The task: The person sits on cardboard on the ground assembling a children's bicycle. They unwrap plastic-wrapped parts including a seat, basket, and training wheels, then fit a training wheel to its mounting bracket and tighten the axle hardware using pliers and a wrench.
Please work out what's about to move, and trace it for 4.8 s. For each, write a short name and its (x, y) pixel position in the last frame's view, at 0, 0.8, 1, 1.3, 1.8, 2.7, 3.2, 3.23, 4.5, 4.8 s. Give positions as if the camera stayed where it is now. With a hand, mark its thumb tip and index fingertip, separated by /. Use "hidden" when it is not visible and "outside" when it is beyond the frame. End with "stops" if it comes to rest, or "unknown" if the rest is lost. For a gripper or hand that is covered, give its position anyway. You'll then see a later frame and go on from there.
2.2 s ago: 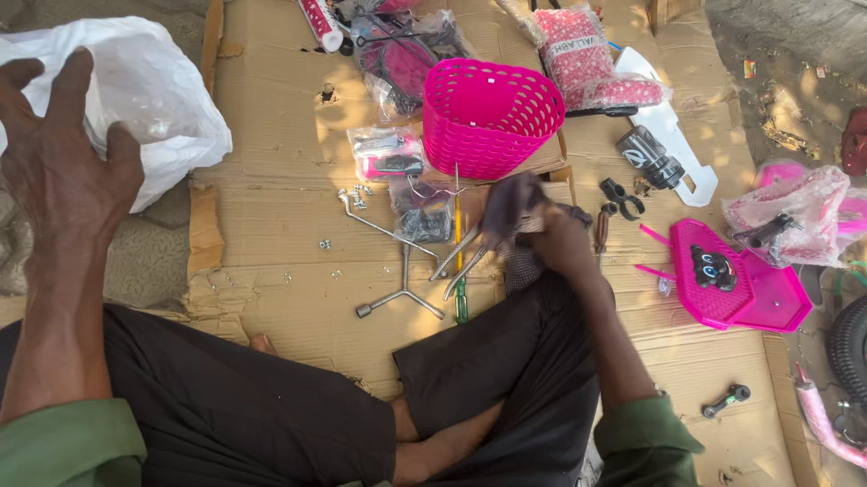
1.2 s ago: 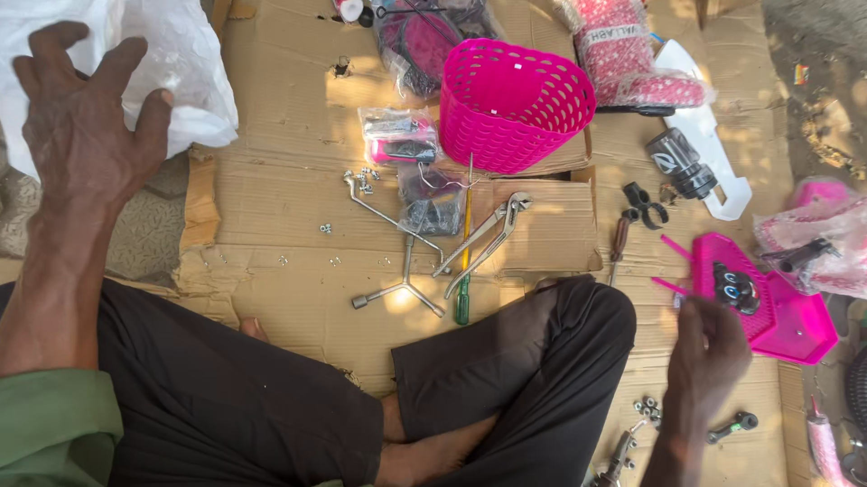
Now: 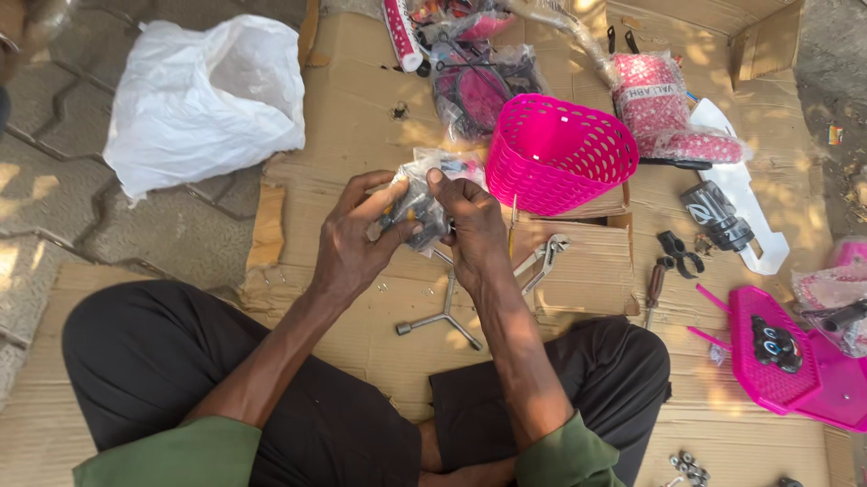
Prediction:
pair of black pedals: (417, 214) (383, 222) (386, 223) (405, 208) (402, 226) (417, 231) (416, 237) (415, 237) (419, 226) (445, 248)
small clear plastic wrapper: (417, 206) (382, 207) (385, 207) (405, 213) (385, 231) (412, 228) (412, 233) (411, 233) (370, 221) (384, 233)
left hand: (415, 227)/(402, 185) (379, 202)/(379, 204) (386, 197)/(382, 208) (402, 223)/(403, 231) (335, 190)/(356, 191) (421, 259)/(421, 224) (410, 268)/(417, 243) (409, 270)/(418, 244) (350, 184)/(379, 190) (383, 212)/(387, 203)
right hand: (435, 171)/(442, 197) (385, 211)/(387, 198) (394, 209)/(403, 209) (440, 182)/(440, 189) (424, 207)/(399, 196) (449, 210)/(442, 182) (460, 215)/(455, 204) (458, 217)/(454, 206) (414, 235)/(433, 189) (440, 250)/(458, 208)

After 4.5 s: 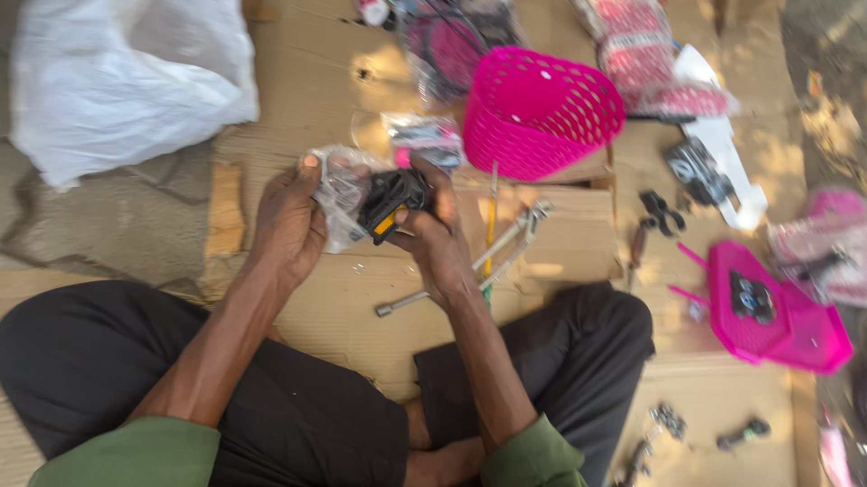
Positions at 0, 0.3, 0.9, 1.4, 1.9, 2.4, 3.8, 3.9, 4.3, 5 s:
pair of black pedals: (393, 203) (424, 225) (686, 260) (677, 259) stops
small clear plastic wrapper: (341, 196) (361, 208) (283, 179) (277, 195) (276, 194) (267, 149) (356, 202) (335, 175) (338, 201) (343, 247)
packet of pink and black parts: (424, 141) (424, 141) (424, 141) (424, 141) (418, 108) (264, 175) stops
pink plastic basket: (542, 114) (542, 114) (542, 114) (542, 114) (537, 93) (527, 70) stops
large clear plastic bag with red print: (454, 43) (454, 43) (454, 43) (454, 43) (454, 43) (454, 43) (471, 35) (458, 59) (392, 209) (373, 208)
left hand: (315, 158)/(348, 162) (354, 186)/(358, 176) (249, 138)/(248, 132) (244, 148)/(239, 154) (255, 110)/(277, 151) (290, 131)/(273, 124) (386, 200)/(381, 205) (364, 158)/(361, 147) (408, 195)/(387, 164) (363, 161)/(362, 171)
right hand: (389, 212)/(407, 159) (418, 226)/(435, 178) (666, 261)/(673, 251) (552, 193)/(541, 175) (420, 142)/(437, 102) (351, 184)/(359, 159) outside/(521, 5) (534, 3)/(534, 12) (415, 108)/(413, 109) (375, 183)/(381, 159)

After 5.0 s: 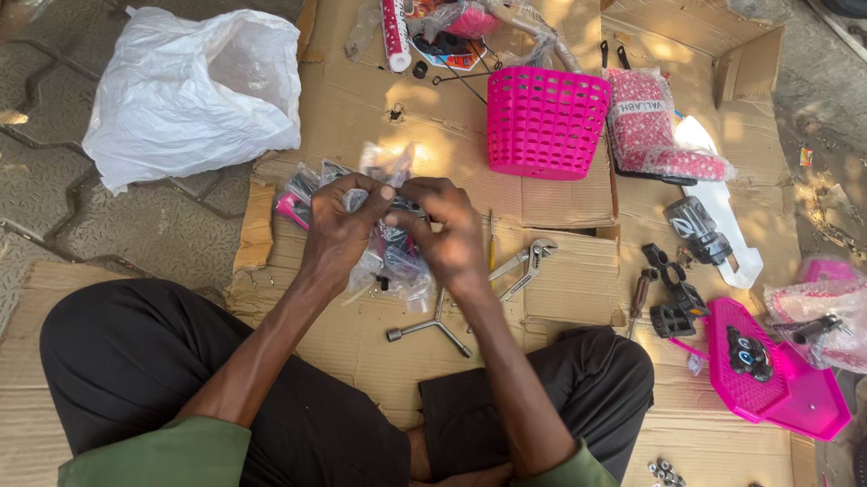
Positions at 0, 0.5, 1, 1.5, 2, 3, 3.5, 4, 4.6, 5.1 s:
white plastic bag: (192, 95) (192, 95) (192, 95) (192, 95) (192, 95) (192, 95) (192, 95) (192, 95) (209, 116) (170, 154)
small clear plastic wrapper: (360, 271) (357, 273) (352, 277) (339, 255) (341, 261) (327, 237) (342, 211) (423, 255) hidden hidden
large clear plastic bag with red print: (393, 237) (403, 237) (398, 235) (382, 230) (410, 234) (433, 215) (461, 197) (444, 215) (468, 144) hidden
left hand: (388, 192)/(386, 202) (413, 213)/(412, 219) (384, 210)/(383, 209) (354, 190)/(341, 190) (384, 200)/(379, 182) (365, 171)/(376, 152) (379, 122)/(390, 103) (471, 163)/(467, 129) (196, 120)/(196, 83) (213, 195)/(226, 134)
right hand: (399, 213)/(406, 192) (433, 188)/(437, 185) (448, 165)/(445, 150) (407, 255)/(417, 239) (490, 237)/(493, 234) (493, 250)/(488, 237) (582, 179)/(586, 175) (454, 251)/(498, 171) (490, 150)/(488, 132) (191, 182)/(169, 153)

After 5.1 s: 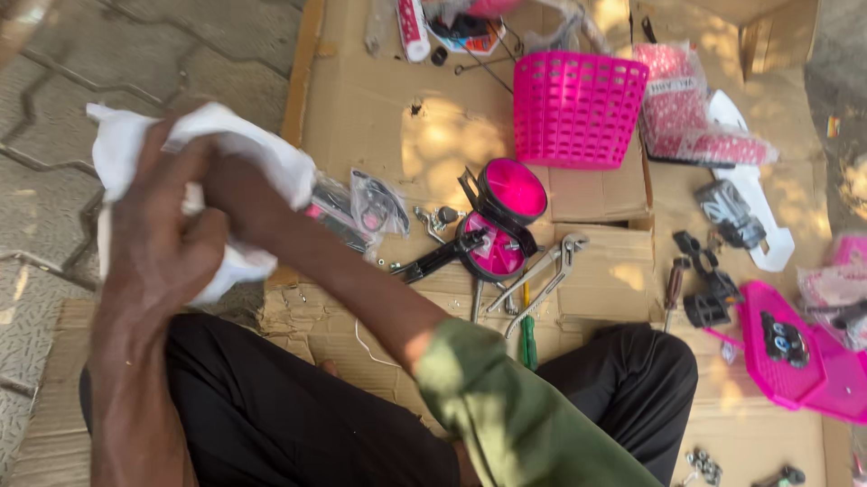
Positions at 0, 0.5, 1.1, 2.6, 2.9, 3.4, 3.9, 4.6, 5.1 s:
white plastic bag: (203, 189) (191, 202) (183, 132) stops
pink training wheel: (511, 191) (511, 191) (511, 190) (527, 200) stops
black metal wheel bracket: (490, 214) (490, 214) (491, 204) (410, 320) stops
tiny clear hardware packet: hidden hidden hidden (467, 236) (461, 218) (457, 215) (439, 203) (448, 225) (406, 212)
left hand: (237, 213)/(247, 148) (143, 171)/(123, 112) (298, 162)/(294, 126) (457, 239)/(452, 237) (449, 225)/(448, 221) (448, 225)/(437, 233) (439, 211)/(425, 207) (461, 227)/(445, 230) (413, 196)/(405, 212)
right hand: (203, 190)/(179, 162) (192, 178)/(166, 153) (508, 220)/(515, 212) (485, 225)/(486, 225) (464, 226)/(456, 227) (457, 231)/(454, 244) (439, 213)/(436, 210) (446, 186)/(450, 184) (445, 165)/(443, 157)

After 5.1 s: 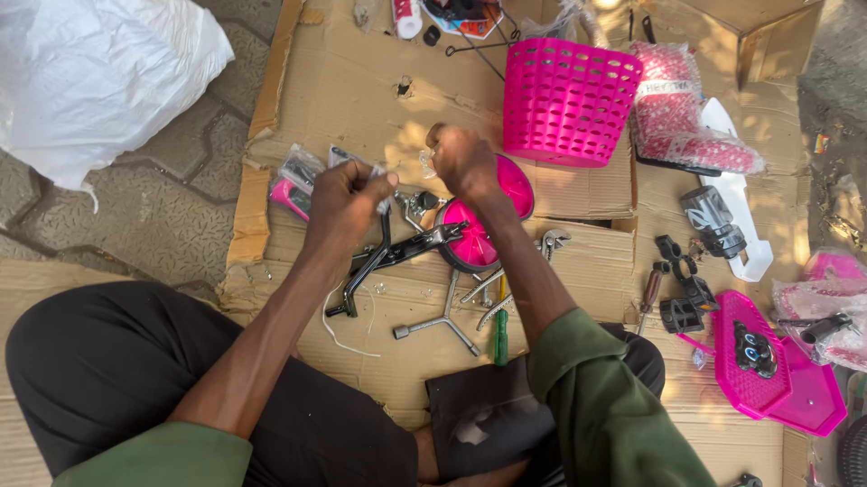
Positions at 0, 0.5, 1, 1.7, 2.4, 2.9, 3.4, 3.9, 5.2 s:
pink training wheel: (509, 188) (509, 188) (498, 188) (567, 211) (499, 207) (479, 216) (479, 216) (482, 226) (438, 137)
black metal wheel bracket: (410, 246) (410, 246) (410, 246) (436, 220) (452, 216) (433, 216) (431, 218) (435, 225) (387, 186)
tiny clear hardware packet: (383, 193) (372, 180) (319, 160) (233, 128) stops
left hand: (394, 179)/(385, 195) (380, 162)/(375, 175) (337, 115)/(250, 82) (434, 230)/(419, 216) (447, 230)/(451, 192) (422, 232)/(445, 197) (414, 232)/(438, 192) (403, 235)/(441, 189) (399, 178)/(410, 173)
right hand: (432, 151)/(431, 142) (437, 142)/(441, 140) (485, 159)/(503, 134) (626, 225)/(554, 186) (537, 218)/(503, 182) (452, 267)/(500, 165) (455, 276)/(504, 145) (446, 283)/(517, 156) (483, 201)/(432, 242)

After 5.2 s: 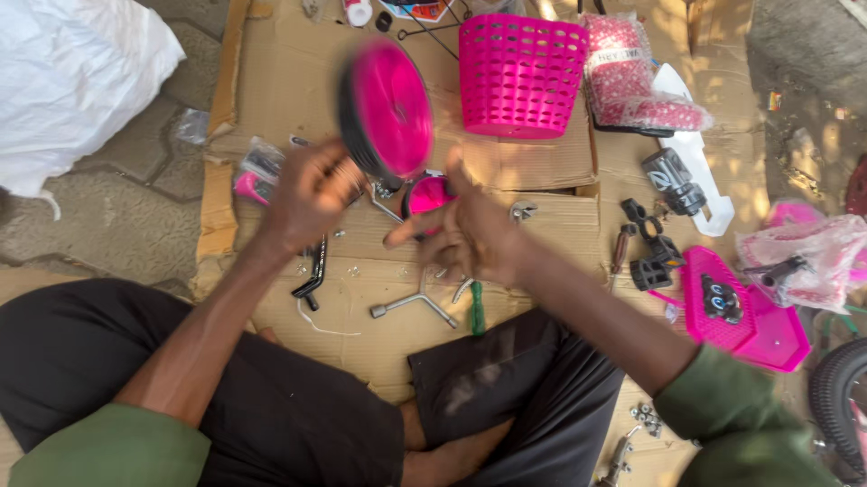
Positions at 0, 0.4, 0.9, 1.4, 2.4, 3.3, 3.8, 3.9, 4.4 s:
pink training wheel: (386, 111) (320, 61) (319, 66) (339, 104) (329, 114) (359, 138) (335, 123) (336, 125) (348, 135)
pink training wheel: (431, 203) (431, 203) (429, 224) stops
black metal wheel bracket: (345, 165) (294, 129) hidden hidden (309, 167) (335, 183) hidden hidden hidden
small metal washer: (389, 139) (389, 139) (389, 139) (391, 141) (394, 145) (362, 133) (337, 118) (334, 116) (347, 129)
left hand: (362, 161)/(372, 156) (323, 127)/(335, 110) (341, 130)/(336, 96) (344, 124)/(351, 119) (300, 86)/(332, 144) (333, 113)/(341, 167) (309, 96)/(321, 161) (311, 99)/(330, 153) (332, 106)/(335, 173)
right hand: (446, 176)/(402, 223) (448, 151)/(450, 147) (459, 183)/(459, 175) (436, 212)/(430, 183) (397, 144)/(399, 137) (374, 148)/(376, 144) (407, 127)/(404, 127) (408, 142)/(405, 149) (405, 142)/(406, 130)

